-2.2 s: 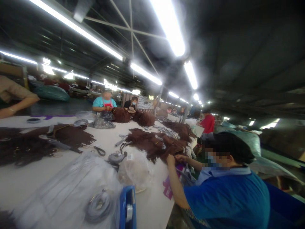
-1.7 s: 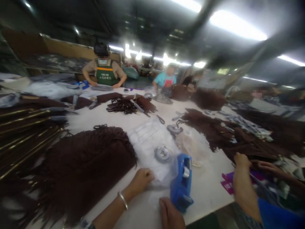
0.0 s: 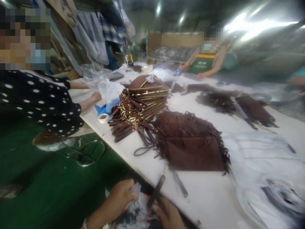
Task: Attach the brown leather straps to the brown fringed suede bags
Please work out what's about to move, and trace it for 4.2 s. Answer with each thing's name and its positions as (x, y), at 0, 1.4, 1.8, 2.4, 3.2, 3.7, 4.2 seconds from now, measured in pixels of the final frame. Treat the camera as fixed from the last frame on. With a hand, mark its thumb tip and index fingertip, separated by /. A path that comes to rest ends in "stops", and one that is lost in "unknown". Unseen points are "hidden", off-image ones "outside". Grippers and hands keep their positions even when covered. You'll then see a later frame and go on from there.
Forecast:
brown leather strap with gold clasp: (157, 190) hidden hidden (139, 183) hidden hidden (157, 190)
clear plastic sleeve: (136, 191) hidden hidden (128, 188) hidden hidden (153, 194)
left hand: (135, 194)/(129, 196) (135, 204)/(131, 202) unknown

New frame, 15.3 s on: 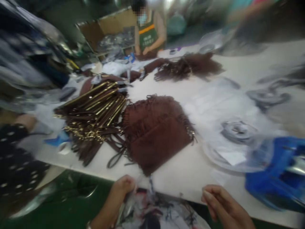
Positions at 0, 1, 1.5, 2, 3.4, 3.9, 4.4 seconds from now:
brown leather strap with gold clasp: (131, 200) hidden hidden hidden (125, 207) stops
clear plastic sleeve: (129, 205) hidden hidden hidden (123, 212) stops

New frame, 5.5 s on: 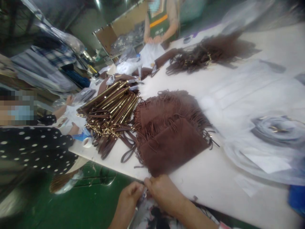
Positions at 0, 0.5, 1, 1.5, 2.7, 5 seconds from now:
brown fringed suede bag: (173, 143) (173, 143) (173, 143) (173, 143) (173, 143) (262, 62)
brown leather strap with gold clasp: (142, 198) (143, 199) (139, 206) (140, 206) (142, 204) (205, 137)
clear plastic sleeve: (140, 204) (142, 204) (138, 209) (140, 209) (141, 207) (203, 140)

